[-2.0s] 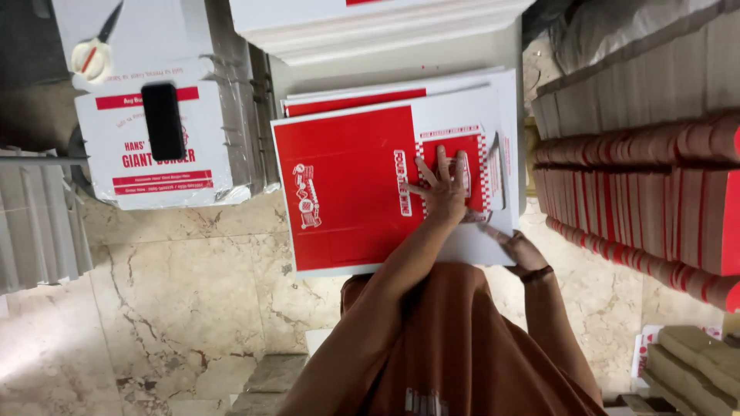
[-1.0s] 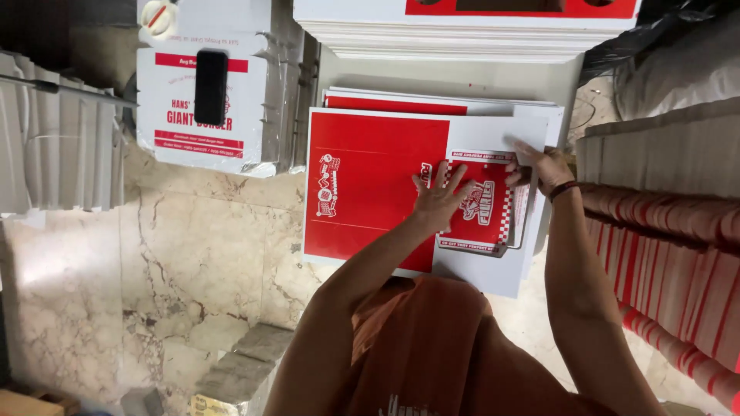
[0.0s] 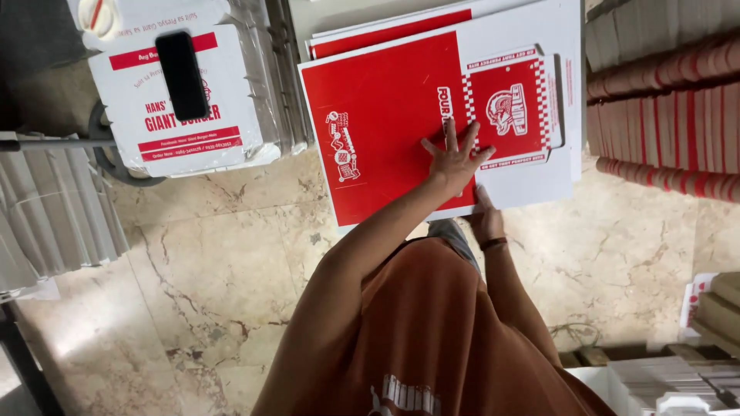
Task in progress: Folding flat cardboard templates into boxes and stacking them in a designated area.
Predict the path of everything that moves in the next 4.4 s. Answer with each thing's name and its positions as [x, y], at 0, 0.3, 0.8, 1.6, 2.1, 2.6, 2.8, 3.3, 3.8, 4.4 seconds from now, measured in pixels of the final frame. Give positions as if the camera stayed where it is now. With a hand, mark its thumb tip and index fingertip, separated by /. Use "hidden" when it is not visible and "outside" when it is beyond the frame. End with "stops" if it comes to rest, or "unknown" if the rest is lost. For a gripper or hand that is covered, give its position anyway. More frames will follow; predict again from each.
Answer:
red and white printed cardboard box templates: [437, 121] [453, 128] [460, 130] [469, 132] [429, 144] [461, 121] [464, 137] [433, 143] [430, 132] [430, 131]
left hand: [453, 190]/[489, 152] [478, 189]/[509, 151] [433, 175]/[447, 144] [401, 192]/[423, 175] [412, 176]/[412, 150] [390, 97]/[377, 60] [378, 123]/[367, 107] [388, 241]/[408, 236] [521, 247]/[526, 231] [521, 166]/[530, 131]
right hand: [480, 184]/[469, 184] [497, 186]/[497, 187] [505, 185]/[500, 187] [428, 227]/[412, 220] [404, 244]/[394, 221] [425, 215]/[420, 210] [470, 219]/[471, 217] [525, 121]/[525, 101] [582, 189]/[558, 201] [537, 178]/[523, 194]

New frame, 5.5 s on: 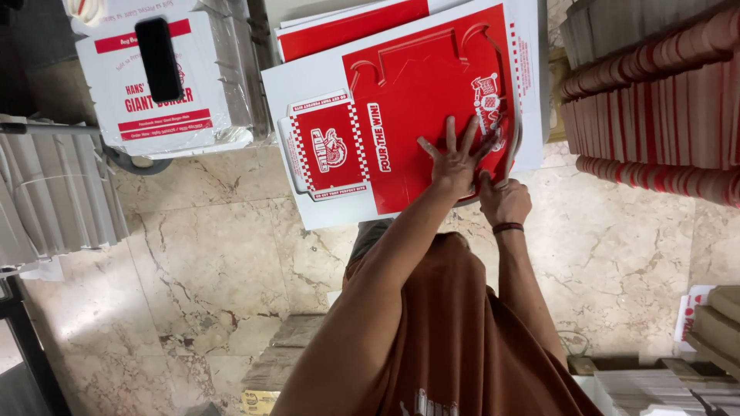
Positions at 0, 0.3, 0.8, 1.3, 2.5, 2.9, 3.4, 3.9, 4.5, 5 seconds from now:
red and white cardboard offcut frames: hidden hidden hidden hidden hidden hidden [404, 122] [377, 108] [406, 63] outside
left hand: [464, 169]/[495, 138] [454, 162]/[490, 139] [401, 186]/[416, 147] [389, 187]/[399, 132] [358, 153]/[353, 126] [292, 176]/[280, 172] [294, 172]/[292, 170] [207, 116]/[214, 117] [141, 44]/[139, 19] outside
right hand: [484, 173]/[489, 195] [485, 178]/[485, 200] [457, 197]/[445, 207] [399, 185]/[399, 189] [386, 192]/[384, 208] [516, 146]/[528, 154] [500, 97]/[522, 93] [511, 7]/outside outside outside

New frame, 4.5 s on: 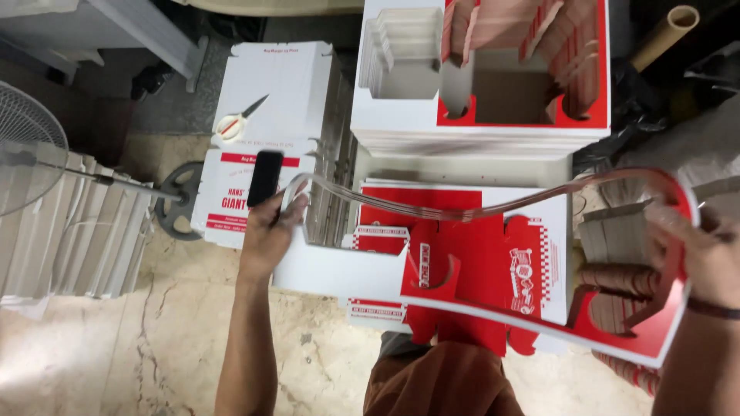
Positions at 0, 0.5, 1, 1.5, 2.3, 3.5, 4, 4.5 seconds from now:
red and white cardboard offcut frames: [486, 260] [514, 25] [483, 44] [483, 44] [510, 40] [480, 42] [486, 45] [486, 49]
left hand: [303, 198]/[304, 180] [347, 39]/[342, 28] [388, 136]/[394, 68] [391, 96]/[376, 45] [360, 57]/[361, 53] [383, 142]/[407, 81] [382, 132]/[407, 89] [361, 65]/[360, 69]
right hand: [651, 203]/[646, 196] outside [587, 127]/[604, 75] [599, 106]/[613, 69] outside [583, 136]/[593, 102] [580, 146]/[588, 126] [605, 38]/[614, 48]

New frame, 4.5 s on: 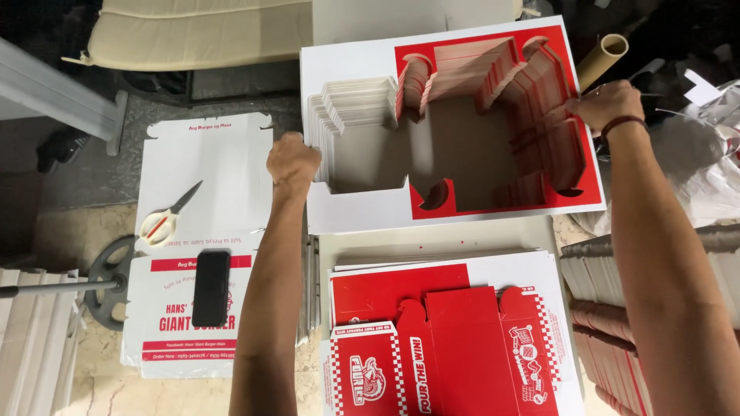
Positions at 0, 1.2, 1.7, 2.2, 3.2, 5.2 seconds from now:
red and white cardboard offcut frames: [451, 129] [465, 123] [465, 122] [498, 102] [440, 133] [583, 386]
left hand: [309, 152]/[308, 156] [313, 154]/[307, 143] [313, 155]/[309, 143] [313, 153]/[312, 145] [363, 254]/[367, 176] outside/[365, 355]
right hand: [571, 104]/[581, 111] [596, 87]/[623, 75] [599, 85]/[607, 88] [666, 19]/[635, 14] [554, 232]/[548, 154] [576, 198]/[589, 192]

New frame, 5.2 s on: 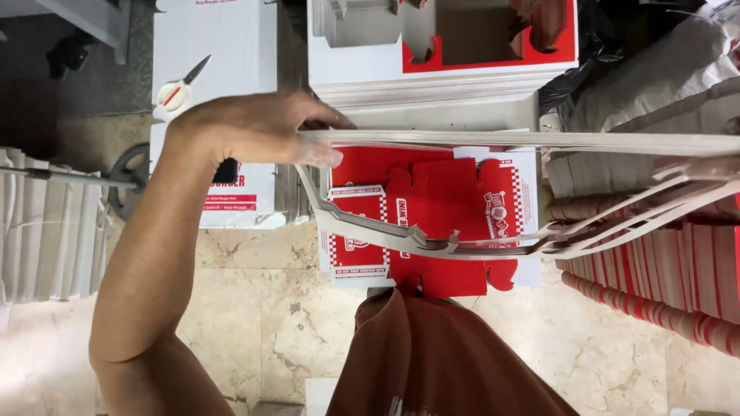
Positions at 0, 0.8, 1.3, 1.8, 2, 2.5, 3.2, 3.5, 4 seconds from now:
red and white cardboard offcut frames: [526, 191] [490, 212] [440, 226] [431, 231] stops
left hand: [340, 160]/[343, 129] [336, 211]/[334, 178] [334, 314]/[345, 268] [360, 310]/[356, 262] [330, 260]/[309, 244] [332, 245]/[325, 238] [329, 249]/[326, 247] stops

